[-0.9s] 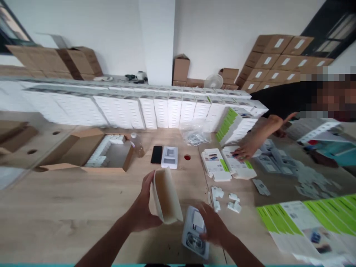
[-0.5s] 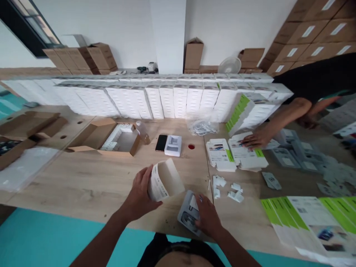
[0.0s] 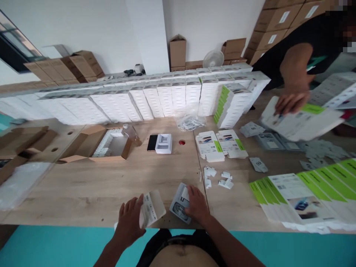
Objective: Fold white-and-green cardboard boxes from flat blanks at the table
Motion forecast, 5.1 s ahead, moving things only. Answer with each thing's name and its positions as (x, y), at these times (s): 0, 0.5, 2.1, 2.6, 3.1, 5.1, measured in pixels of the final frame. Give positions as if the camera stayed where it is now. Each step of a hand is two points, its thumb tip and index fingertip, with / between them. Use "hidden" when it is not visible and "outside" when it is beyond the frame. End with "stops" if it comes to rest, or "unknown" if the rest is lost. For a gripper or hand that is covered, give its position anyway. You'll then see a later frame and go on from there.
white-and-green cardboard box: (148, 210) (160, 197) (177, 160) (175, 152) (155, 187) (160, 174)
white plastic tray with charger and cable: (181, 203) (179, 182) hidden hidden hidden hidden
left hand: (138, 227)/(143, 196) (157, 211)/(155, 184) unknown
right hand: (188, 208)/(187, 186) (183, 186)/(192, 171) (196, 157)/(195, 155) (195, 150)/(190, 150) (185, 159)/(184, 160) (176, 170)/(171, 162)

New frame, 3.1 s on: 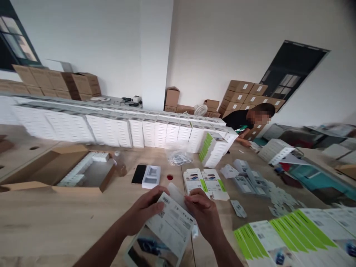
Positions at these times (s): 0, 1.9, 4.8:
white-and-green cardboard box: (161, 234) (165, 218) (291, 244)
left hand: (165, 199)/(171, 197) (160, 198)/(161, 189) (292, 249)/(285, 266)
right hand: (189, 201)/(187, 202) (183, 213)/(175, 204) outside

